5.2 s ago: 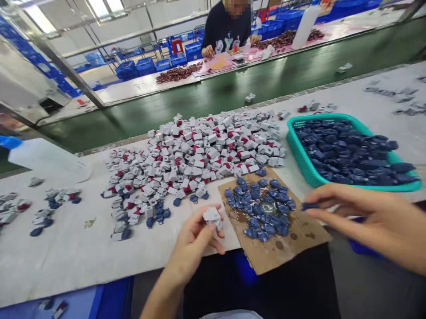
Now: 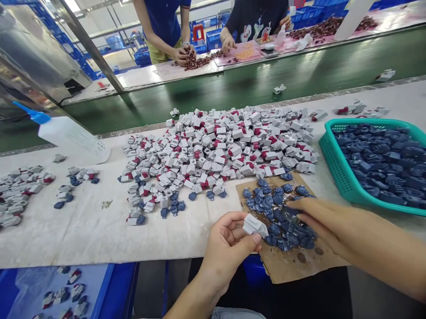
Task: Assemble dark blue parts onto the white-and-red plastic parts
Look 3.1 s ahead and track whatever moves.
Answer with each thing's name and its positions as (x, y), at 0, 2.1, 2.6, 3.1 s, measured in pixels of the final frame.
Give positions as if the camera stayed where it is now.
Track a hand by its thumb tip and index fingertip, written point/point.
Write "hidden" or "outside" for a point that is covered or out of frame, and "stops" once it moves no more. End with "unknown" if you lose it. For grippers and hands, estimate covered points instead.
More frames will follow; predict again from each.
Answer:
white plastic part: (174, 113) (137, 125) (139, 119) (194, 193)
left hand: (267, 234)/(252, 220) (131, 124)/(129, 117) (140, 118)/(138, 117) (198, 192)/(202, 188)

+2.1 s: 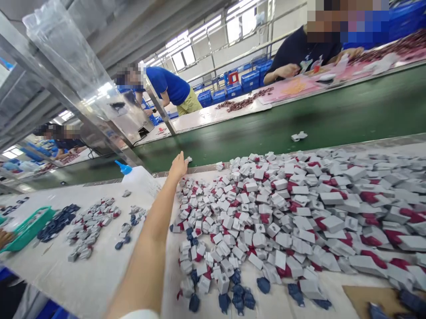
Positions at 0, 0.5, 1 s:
white plastic part: (188, 160) (190, 155) (268, 275)
left hand: (187, 165)/(186, 157) (195, 158)/(193, 156) outside/(298, 290)

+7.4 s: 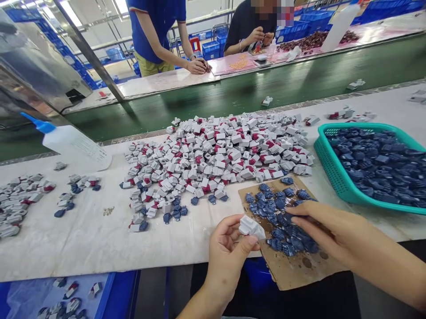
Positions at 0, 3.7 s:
right hand: (295, 222)/(287, 217) (298, 222)/(294, 224)

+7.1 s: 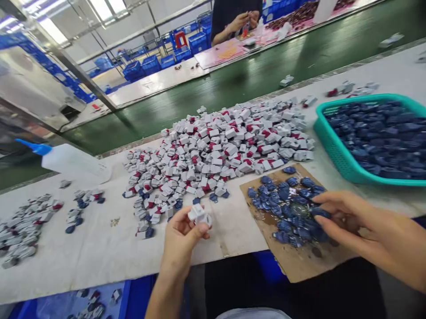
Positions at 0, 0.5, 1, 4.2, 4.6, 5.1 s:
white plastic part: (200, 215) (240, 231) (237, 233) hidden hidden hidden
dark blue plastic part: (320, 213) (306, 208) (293, 203) hidden hidden hidden
white plastic part: hidden hidden hidden (151, 162) (224, 209) (251, 229)
left hand: (211, 223)/(203, 208) (247, 237)/(244, 223) (246, 237)/(241, 227) (155, 152)/(155, 153) (235, 214)/(227, 210) (263, 239)/(250, 230)

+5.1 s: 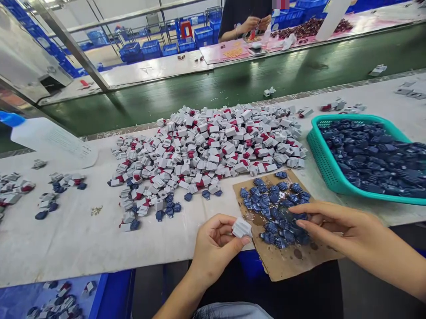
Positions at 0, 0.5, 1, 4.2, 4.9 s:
dark blue plastic part: (298, 216) (294, 211) (282, 213) hidden hidden
white plastic part: hidden hidden hidden (236, 213) (245, 219)
dark blue plastic part: hidden hidden hidden (320, 210) (288, 215)
left hand: (252, 239)/(240, 229) (250, 237)/(242, 229) (249, 236)/(240, 226) (238, 212)/(237, 204) (251, 226)/(247, 214)
right hand: (299, 222)/(289, 215) (298, 213)/(291, 208) (289, 215)/(295, 224) (323, 221)/(312, 209) (293, 218)/(288, 223)

